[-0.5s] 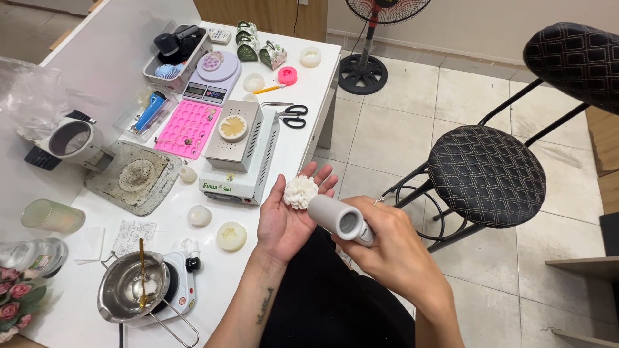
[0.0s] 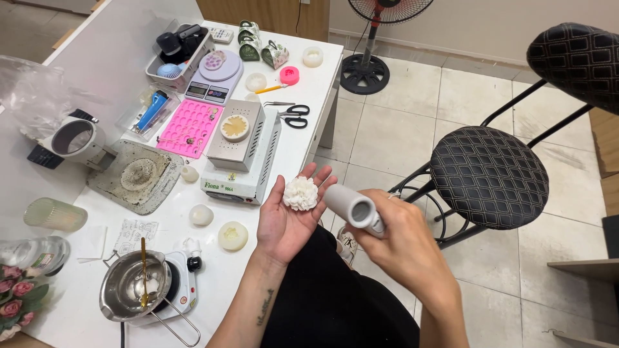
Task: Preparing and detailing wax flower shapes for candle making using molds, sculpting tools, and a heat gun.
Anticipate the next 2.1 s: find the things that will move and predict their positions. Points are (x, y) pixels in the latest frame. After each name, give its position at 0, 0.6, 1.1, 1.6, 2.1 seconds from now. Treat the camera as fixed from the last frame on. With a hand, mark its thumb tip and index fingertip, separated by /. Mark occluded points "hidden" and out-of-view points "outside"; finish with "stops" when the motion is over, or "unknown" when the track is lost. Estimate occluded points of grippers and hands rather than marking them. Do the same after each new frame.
gray handheld heat gun: (355, 209) (342, 215) (353, 213) (339, 217) (352, 209)
right hand: (350, 226)/(356, 202) (340, 235)/(340, 213) (352, 233)/(352, 208) (339, 240)/(337, 213) (350, 229)/(352, 203)

